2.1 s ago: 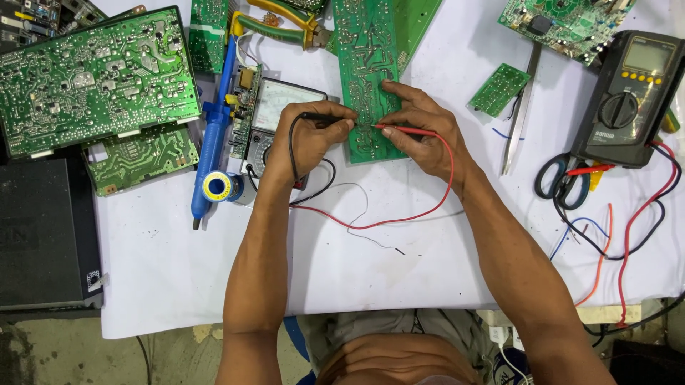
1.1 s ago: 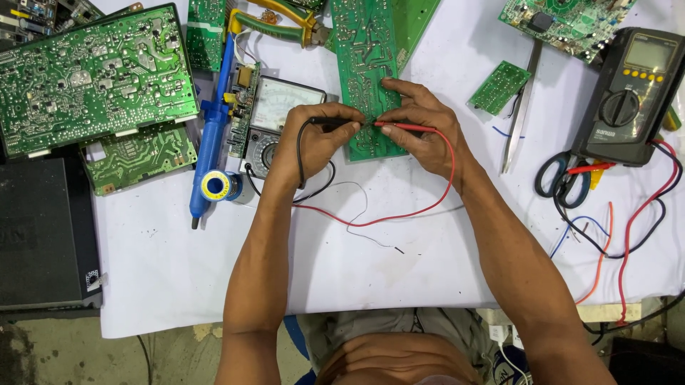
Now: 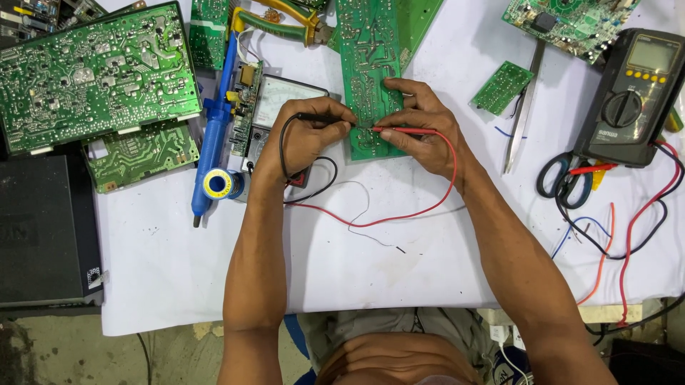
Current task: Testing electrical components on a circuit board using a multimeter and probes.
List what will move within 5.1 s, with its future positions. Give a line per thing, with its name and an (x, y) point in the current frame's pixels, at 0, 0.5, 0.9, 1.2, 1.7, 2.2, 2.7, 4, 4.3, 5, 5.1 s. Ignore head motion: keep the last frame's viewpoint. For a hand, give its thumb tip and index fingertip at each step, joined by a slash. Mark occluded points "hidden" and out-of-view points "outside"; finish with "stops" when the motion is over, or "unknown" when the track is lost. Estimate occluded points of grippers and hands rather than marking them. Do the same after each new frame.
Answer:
left hand: (350, 126)/(355, 117) (352, 126)/(356, 118) (352, 126)/(357, 118) (353, 126)/(359, 119) (355, 126)/(361, 119) (355, 124)/(361, 116) (355, 124)/(361, 115) (357, 118)/(362, 109) (360, 116)/(362, 105) (359, 117)/(366, 111) (359, 116)/(365, 110)
right hand: (382, 131)/(377, 122) (379, 134)/(376, 126) (382, 131)/(376, 125) (383, 130)/(379, 126) (386, 131)/(381, 124) (384, 132)/(379, 123) (386, 129)/(379, 122) (385, 125)/(380, 114) (386, 126)/(383, 118) (391, 122)/(387, 112) (391, 121)/(388, 110)

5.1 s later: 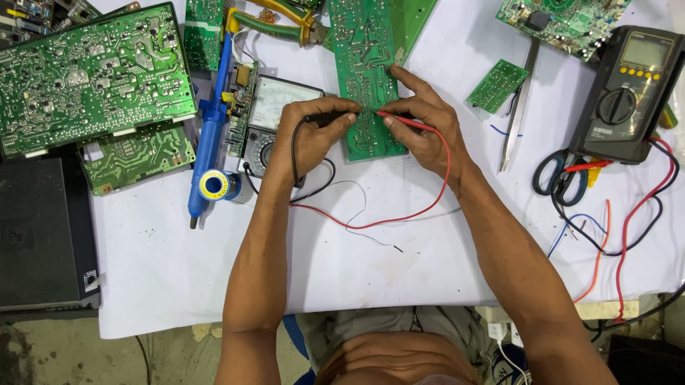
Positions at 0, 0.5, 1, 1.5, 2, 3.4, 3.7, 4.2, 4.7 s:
red multimeter probe: (406, 121) (403, 113) (403, 111) (401, 107) (399, 103) (395, 101) (391, 98) (389, 94) (389, 80)
black multimeter probe: (330, 115) (328, 109) (328, 109) (330, 108) (330, 106) (338, 107) (337, 105) stops
left hand: (354, 115)/(360, 109) (356, 107)/(360, 100) (356, 104)/(358, 93) (355, 101)/(357, 91) (355, 100)/(358, 89) (359, 99)/(360, 85) (360, 96)/(359, 80) (357, 93)/(356, 77) (354, 93)/(354, 76)
right hand: (386, 120)/(383, 109) (385, 111)/(382, 101) (384, 110)/(380, 99) (384, 104)/(381, 94) (383, 99)/(381, 86) (380, 95)/(377, 81) (377, 95)/(373, 76) (377, 92)/(372, 71) (373, 76)/(368, 63)

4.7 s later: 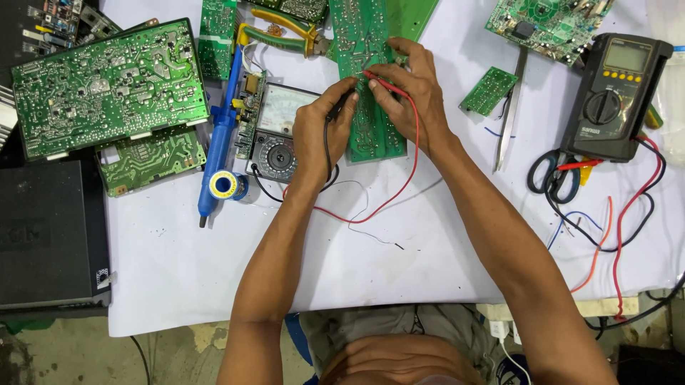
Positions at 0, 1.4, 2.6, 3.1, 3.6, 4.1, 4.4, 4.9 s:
red multimeter probe: (387, 84) (384, 91) (385, 100) (393, 95) (398, 100) stops
black multimeter probe: (339, 104) (338, 104) (336, 106) (331, 108) stops
left hand: (355, 96)/(356, 82) (356, 97)/(355, 81) (353, 99)/(351, 85) (351, 102)/(351, 94) (350, 107)/(352, 100) stops
right hand: (373, 81)/(368, 70) (372, 86)/(367, 75) (369, 95)/(365, 87) (379, 94)/(371, 87) (382, 102)/(375, 101) stops

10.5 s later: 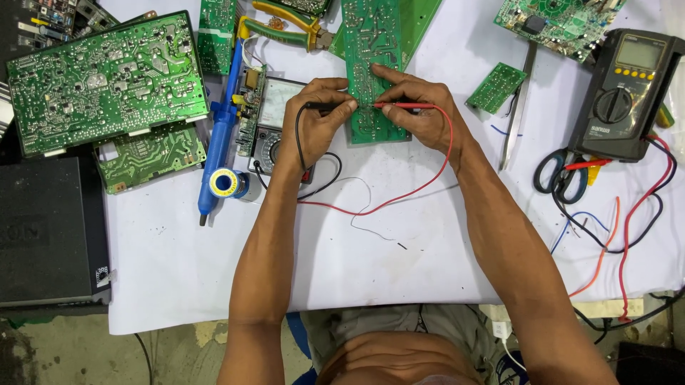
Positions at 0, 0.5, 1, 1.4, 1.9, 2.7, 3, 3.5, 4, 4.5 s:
red multimeter probe: (404, 105) (408, 98) (411, 99) (413, 92) (410, 93) (409, 93) (407, 92) (405, 94) stops
left hand: (354, 103)/(355, 99) (353, 100)/(354, 96) (361, 102)/(360, 92) (360, 103)/(360, 93) (360, 100)/(360, 90) (360, 96)/(359, 86) (363, 97)/(361, 86) (356, 95)/(356, 88) (356, 95)/(356, 88) (356, 99)/(357, 95)
right hand: (385, 109)/(377, 101) (390, 98)/(382, 93) (392, 98)/(385, 96) (393, 95)/(386, 89) (391, 94)/(384, 87) (388, 92)/(382, 85) (385, 91)/(380, 82) (385, 93)/(380, 84) (379, 93)/(376, 81) (384, 99)/(379, 92)

